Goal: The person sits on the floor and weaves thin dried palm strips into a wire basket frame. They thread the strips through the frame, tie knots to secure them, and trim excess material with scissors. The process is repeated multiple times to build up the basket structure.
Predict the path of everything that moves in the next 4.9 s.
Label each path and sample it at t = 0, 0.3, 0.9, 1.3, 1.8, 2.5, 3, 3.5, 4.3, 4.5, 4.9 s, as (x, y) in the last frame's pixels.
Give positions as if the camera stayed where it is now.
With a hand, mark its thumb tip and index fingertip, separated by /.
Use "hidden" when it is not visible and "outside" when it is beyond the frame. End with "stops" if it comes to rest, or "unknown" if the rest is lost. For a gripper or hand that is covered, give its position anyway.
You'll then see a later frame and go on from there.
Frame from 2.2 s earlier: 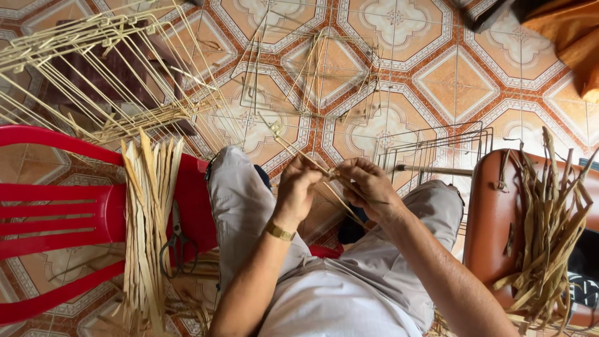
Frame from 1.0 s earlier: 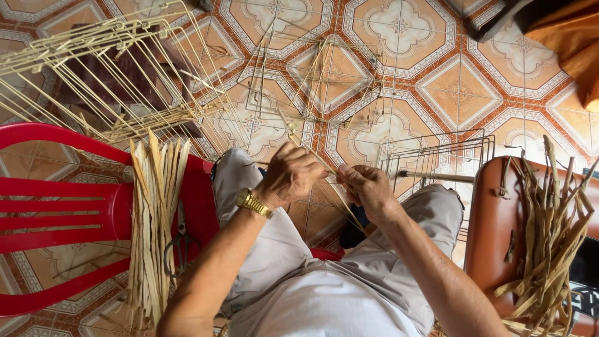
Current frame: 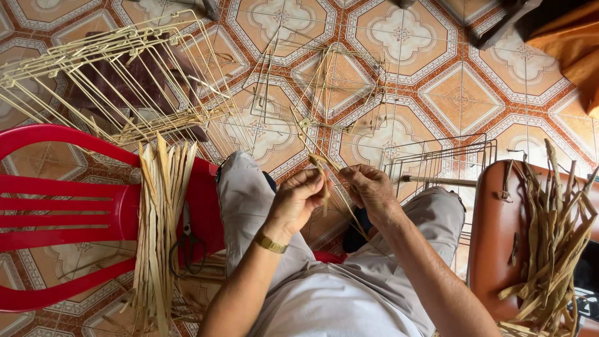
dried palm strip: (320, 167) (323, 160) (323, 159) (330, 158) (331, 154) (330, 159) (342, 171) (341, 170) (342, 181) (333, 183) (329, 195)
left hand: (318, 178)/(324, 176) (326, 170)/(327, 168) (330, 167)/(331, 170) (334, 166)/(333, 165) (332, 163)/(332, 159) (326, 164)/(331, 161) (346, 193)/(341, 198) (339, 184)/(340, 175) (338, 196)/(339, 193) (333, 200)/(329, 203) (329, 207)/(329, 208)
right hand: (345, 171)/(342, 177) (342, 172)/(341, 176) (340, 178)/(339, 178) (343, 174)/(344, 178) (346, 169)/(347, 172) (347, 170)/(346, 174) (350, 168)/(346, 172) (349, 172)/(347, 170) (340, 179)/(338, 170) (327, 182)/(338, 174) (329, 176)/(327, 178)

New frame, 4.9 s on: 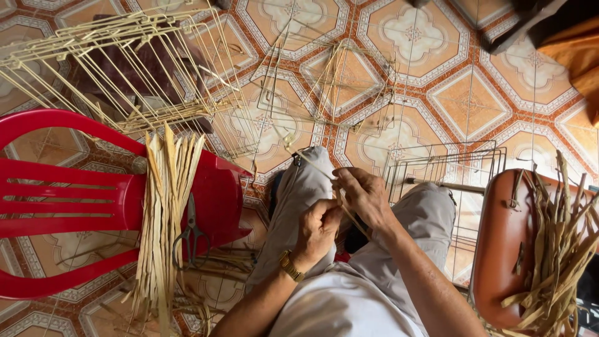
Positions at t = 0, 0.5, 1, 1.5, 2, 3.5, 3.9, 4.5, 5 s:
black-handled scissors: (191, 229) (191, 229) (191, 229) (191, 229) (191, 229) (257, 263) (307, 230) (309, 212) (320, 147)
rectangular wire frame: (337, 185) (336, 186) (334, 189) (333, 197) (328, 205) (322, 184) (328, 182) stops
dried palm strip: (338, 195) (336, 201) (336, 201) (331, 208) (333, 216) (339, 172) (335, 170) (337, 170) (339, 172)
left hand: (338, 208)/(338, 208) (338, 215)/(340, 211) (334, 218)/(333, 215) (330, 218)/(329, 217) (326, 219)/(329, 216) (274, 274)/(271, 244) (312, 250)/(320, 234) (316, 230)/(322, 216) (315, 162)/(314, 142)
right hand: (340, 175)/(337, 177) (328, 183)/(332, 183) (329, 180)/(333, 196) (326, 191)/(327, 190) (322, 190)/(323, 185) (345, 192)/(350, 189) (348, 187)/(349, 183) (348, 187)/(349, 186) (371, 165)/(360, 156)

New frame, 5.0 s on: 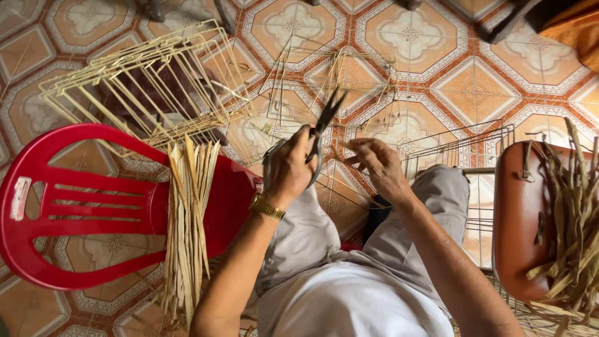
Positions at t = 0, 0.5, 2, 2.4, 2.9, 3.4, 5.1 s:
black-handled scissors: (318, 133) (282, 85) (281, 143) (333, 115) (337, 120) (296, 148) hidden
rectangular wire frame: (329, 164) (335, 170) (374, 99) (404, 98) (401, 105) (404, 84) hidden
left hand: (316, 148)/(312, 129) (284, 104)/(276, 88) (289, 159)/(296, 155) (337, 137)/(349, 138) (349, 133)/(350, 141) (305, 161)/(306, 161) unknown
right hand: (366, 144)/(356, 140) (399, 189)/(403, 177) (455, 108)/(447, 113) (535, 125)/(515, 141) (535, 137)/(514, 142) (510, 117)/(493, 128) (444, 204)/(486, 193)

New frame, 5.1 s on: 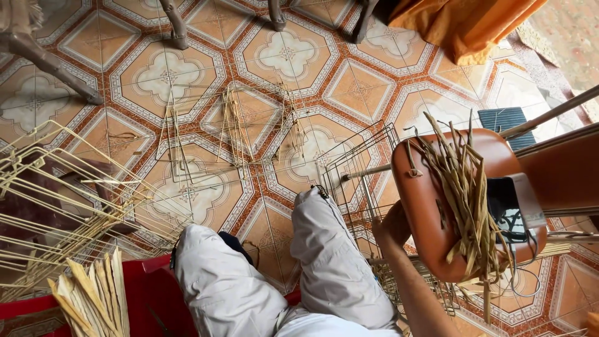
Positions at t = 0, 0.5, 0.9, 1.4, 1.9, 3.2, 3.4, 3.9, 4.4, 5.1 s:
black-handled scissors: hidden hidden hidden (156, 333) outside outside stops
rectangular wire frame: (379, 215) (383, 213) (380, 207) (375, 202) (369, 194) hidden hidden (267, 243) (275, 222) (276, 225)
dried palm strip: hidden hidden hidden hidden hidden (78, 323) (69, 336) outside (231, 242) (245, 229)
right hand: (377, 216)/(407, 196) (384, 207)/(401, 195) (387, 206)/(397, 191) (378, 212)/(391, 195) (372, 200)/(376, 197) unknown

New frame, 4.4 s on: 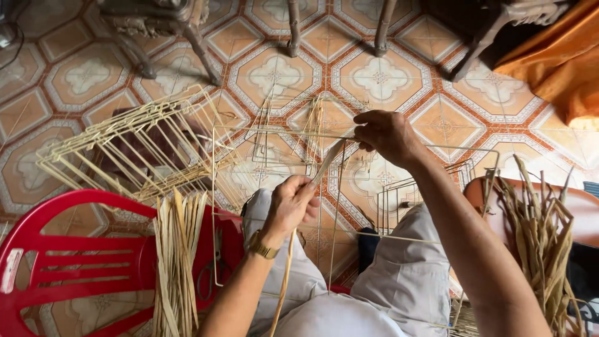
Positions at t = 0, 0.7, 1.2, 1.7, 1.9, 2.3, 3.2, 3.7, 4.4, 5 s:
rectangular wire frame: (342, 201) (340, 206) (342, 209) (342, 211) (338, 211) (345, 210) (343, 215) (344, 209) stops
dried palm strip: (301, 206) (313, 202) (316, 193) (338, 168) (358, 174) (348, 231) (321, 173) (381, 218) (314, 171) (356, 196)
left hand: (312, 186)/(314, 188) (331, 167)/(334, 164) (332, 170)/(335, 172) (343, 169)/(332, 182) (373, 187)/(368, 198) (333, 157)/(338, 159) (311, 179)/(304, 186) (383, 209)/(379, 209) (340, 167)/(332, 176) (362, 212)/(363, 206)
right hand: (358, 129)/(357, 120) (356, 132)/(353, 136) (354, 144)/(353, 140) (350, 151)/(350, 148) (349, 150)/(345, 146) (355, 157)/(351, 152) (351, 154)/(353, 157) (353, 164)/(348, 148) (351, 164)/(345, 159) (350, 177)/(342, 161)

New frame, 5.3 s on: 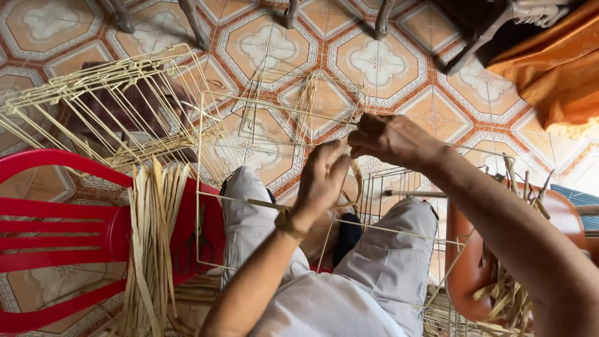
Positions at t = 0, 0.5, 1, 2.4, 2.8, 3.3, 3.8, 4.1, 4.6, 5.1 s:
rectangular wire frame: (335, 192) (357, 141) (299, 149) (313, 172) (312, 173) (307, 175) (308, 171) (311, 169) (318, 171) (312, 173)
dried palm strip: (351, 192) (417, 71) (369, 150) (345, 160) (344, 161) (363, 165) (362, 164) (374, 179) (348, 210) (340, 214)
left hand: (346, 155)/(338, 146) (414, 64)/(387, 81) (365, 144)/(352, 151) (300, 147)/(303, 139) (302, 130)/(296, 121) (360, 186)/(362, 181) (368, 188)/(368, 176) (374, 177)/(367, 175) (337, 223)/(336, 214) (358, 200)/(357, 186)
right hand: (353, 155)/(352, 143) (429, 90)/(444, 82) (378, 156)/(386, 143) (388, 189)/(394, 192) (385, 187)/(391, 189) (383, 188)/(388, 188) (386, 192)/(387, 185) (386, 191)/(388, 182) (381, 196)/(389, 194) (372, 187)/(392, 193)

